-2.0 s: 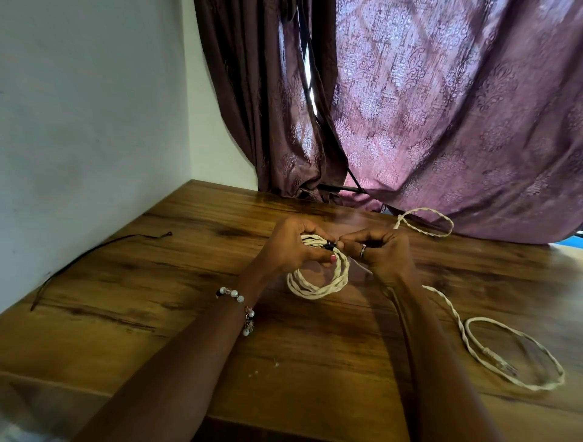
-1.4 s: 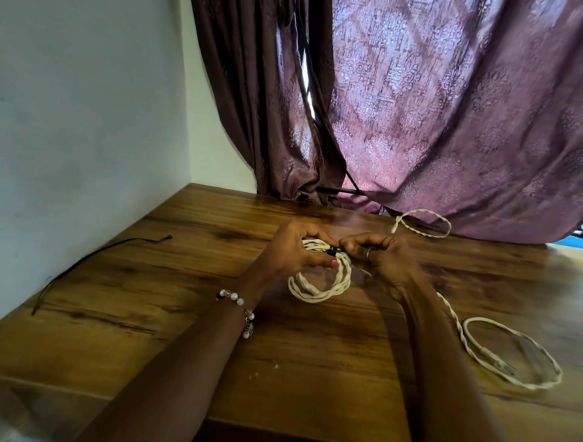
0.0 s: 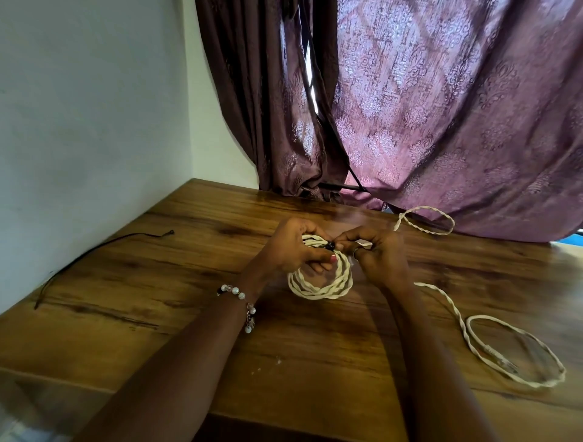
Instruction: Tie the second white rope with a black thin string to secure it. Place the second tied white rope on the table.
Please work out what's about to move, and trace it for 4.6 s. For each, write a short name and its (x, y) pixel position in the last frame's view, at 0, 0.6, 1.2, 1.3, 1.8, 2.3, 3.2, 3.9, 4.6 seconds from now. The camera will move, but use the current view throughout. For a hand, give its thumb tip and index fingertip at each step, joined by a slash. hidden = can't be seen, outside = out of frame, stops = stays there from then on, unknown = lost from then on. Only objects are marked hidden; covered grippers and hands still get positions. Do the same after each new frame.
white twisted rope: (320, 268) (322, 267) (325, 268) (325, 268) (321, 262) (317, 263) (406, 272) (563, 381) (541, 363)
white twisted rope: (447, 298) (447, 298) (447, 298) (447, 298) (447, 298) (447, 298) (447, 298) (399, 276) (396, 270)
thin black string: (331, 245) (331, 245) (336, 245) (336, 245) (331, 239) (329, 242) (454, 268) outside outside
left hand: (333, 257)/(331, 245) (335, 256)/(326, 241) (338, 256)/(329, 242) (339, 257)/(329, 243) (336, 251)/(327, 238) (333, 255)/(325, 240) (415, 279)/(418, 269) (534, 402)/(527, 371) (519, 349)/(514, 337)
right hand: (345, 246)/(338, 240) (337, 243)/(337, 240) (343, 246)/(339, 242) (343, 250)/(339, 245) (342, 237)/(336, 239) (332, 240)/(334, 243) (484, 284)/(476, 283) outside outside

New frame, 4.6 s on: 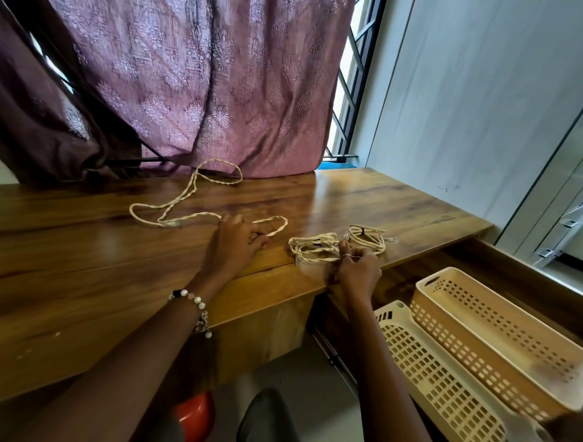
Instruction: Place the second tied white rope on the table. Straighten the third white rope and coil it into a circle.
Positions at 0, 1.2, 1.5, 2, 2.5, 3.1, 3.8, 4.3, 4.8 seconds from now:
white twisted rope: (315, 248) (327, 254) stops
white twisted rope: (182, 216) (109, 187) (106, 186) (116, 198) (138, 199) (99, 185) (78, 210) (69, 214) (94, 187)
thin black string: (319, 248) (303, 242) (303, 242) hidden hidden hidden hidden hidden hidden
left hand: (268, 238)/(266, 232) (16, 166)/(15, 159) (76, 199)/(82, 200) outside (20, 180)/(42, 181) outside/(4, 189) outside (34, 186)/(53, 187) outside/(21, 193)
right hand: (342, 240)/(345, 251) (126, 179)/(141, 164) (107, 141)/(89, 126) (47, 245)/(52, 227) (23, 210)/(27, 208) (103, 191)/(89, 179) (93, 218)/(91, 212) (72, 210)/(64, 205) (140, 181)/(139, 180)

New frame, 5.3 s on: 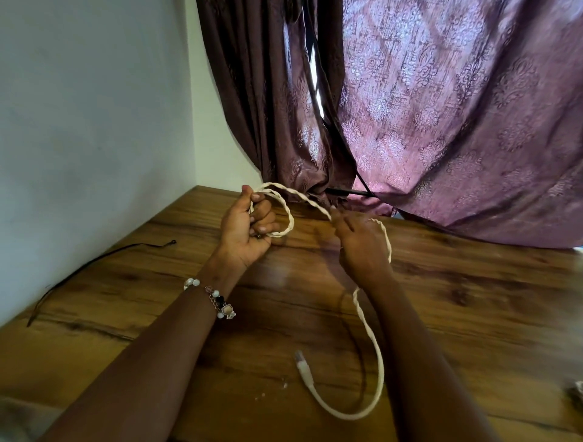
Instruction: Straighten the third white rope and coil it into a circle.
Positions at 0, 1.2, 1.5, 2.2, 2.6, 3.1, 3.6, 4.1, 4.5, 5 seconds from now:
white twisted rope: (310, 205) (319, 232) (306, 219) (297, 213) (293, 226) (306, 214) (295, 212) (285, 210) (282, 218) (281, 217)
left hand: (250, 184)/(259, 199) (300, 213)/(299, 234) (263, 186)/(270, 203) (241, 185)/(252, 196) (265, 194)/(270, 207) (266, 189)/(277, 201) (259, 197)/(266, 206) (253, 189)/(256, 201) (249, 183)/(267, 194) (266, 195)/(268, 208)
right hand: (343, 234)/(334, 205) (350, 252)/(353, 229) (335, 243)/(335, 218) (341, 246)/(339, 223) (357, 204)/(350, 192) (322, 238)/(321, 235) (376, 196)/(376, 200) (377, 217)/(377, 212) (288, 256)/(290, 241) (367, 214)/(360, 174)

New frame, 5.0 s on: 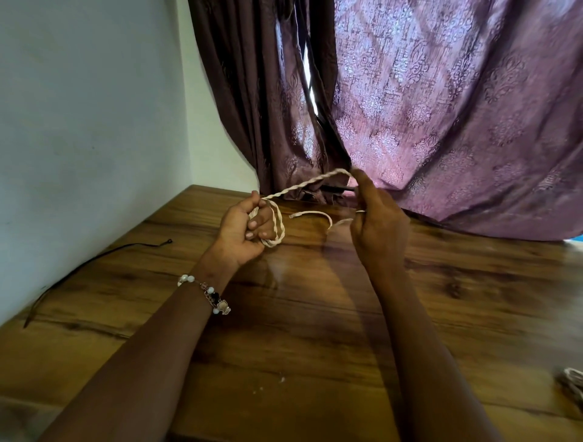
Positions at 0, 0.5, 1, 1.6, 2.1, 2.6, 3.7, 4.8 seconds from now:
white twisted rope: (276, 214) (295, 227) (268, 219) (277, 223) (279, 220) (308, 251) (299, 230) (287, 234)
left hand: (262, 193)/(263, 206) (291, 200)/(294, 213) (235, 178)/(246, 188) (301, 222)/(298, 219) (303, 222)/(294, 214) (322, 244)/(320, 262) (286, 194)/(288, 220) (282, 196)/(278, 217)
right hand: (362, 210)/(354, 170) (333, 227)/(334, 206) (310, 251)/(300, 234) (317, 253)/(307, 232) (350, 251)/(348, 251) (356, 215)/(354, 219) (329, 223)/(320, 216) (354, 239)/(347, 229)

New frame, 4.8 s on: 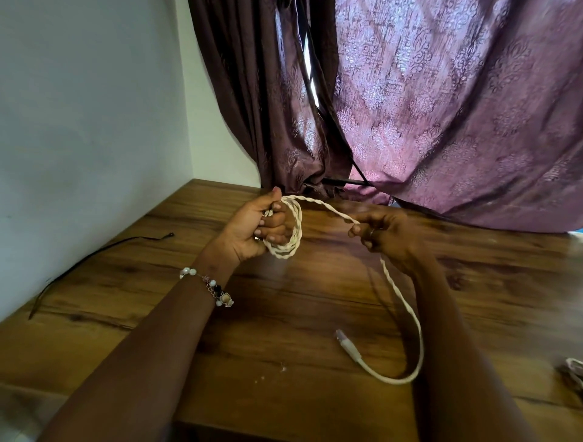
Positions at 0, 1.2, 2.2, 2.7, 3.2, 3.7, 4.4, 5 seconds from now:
white twisted rope: (287, 226) (296, 241) (291, 237) (266, 212) (293, 213) (306, 235) (292, 235) (316, 234)
left hand: (282, 188)/(277, 209) (301, 205)/(308, 231) (284, 198)/(284, 217) (242, 189)/(246, 197) (270, 187)/(283, 208) (310, 203)/(311, 217) (287, 191)/(285, 212) (306, 200)/(313, 218)
right hand: (355, 231)/(347, 221) (313, 216)/(311, 209) (315, 242)/(310, 215) (301, 242)/(298, 235) (292, 240)/(300, 244) (312, 213)/(312, 204) (313, 229)/(302, 205) (338, 218)/(326, 216)

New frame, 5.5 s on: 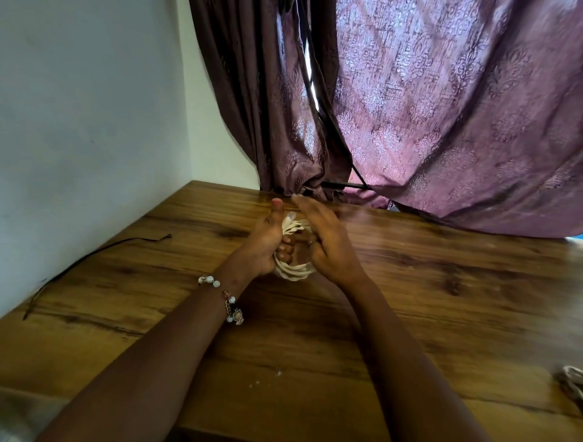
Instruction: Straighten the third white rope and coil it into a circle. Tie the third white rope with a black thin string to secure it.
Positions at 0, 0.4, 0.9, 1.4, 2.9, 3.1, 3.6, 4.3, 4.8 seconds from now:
thin black string: (87, 255) (87, 255) (87, 255) (87, 255) (87, 255) (87, 255) (87, 255) (87, 255) (101, 270)
left hand: (279, 195)/(294, 227) (296, 208)/(302, 224) (294, 211)/(298, 226) (303, 214)/(311, 228) (290, 194)/(300, 220) (295, 201)/(298, 213) (299, 209)/(298, 218) (225, 216)/(229, 215) (176, 234)/(170, 237)
right hand: (312, 240)/(294, 199) (318, 238)/(301, 218) (313, 214)/(300, 212) (334, 216)/(321, 208) (310, 222)/(297, 215) (311, 212)/(296, 210) (312, 206)/(296, 217) (313, 216)/(307, 215) (294, 221)/(291, 227)

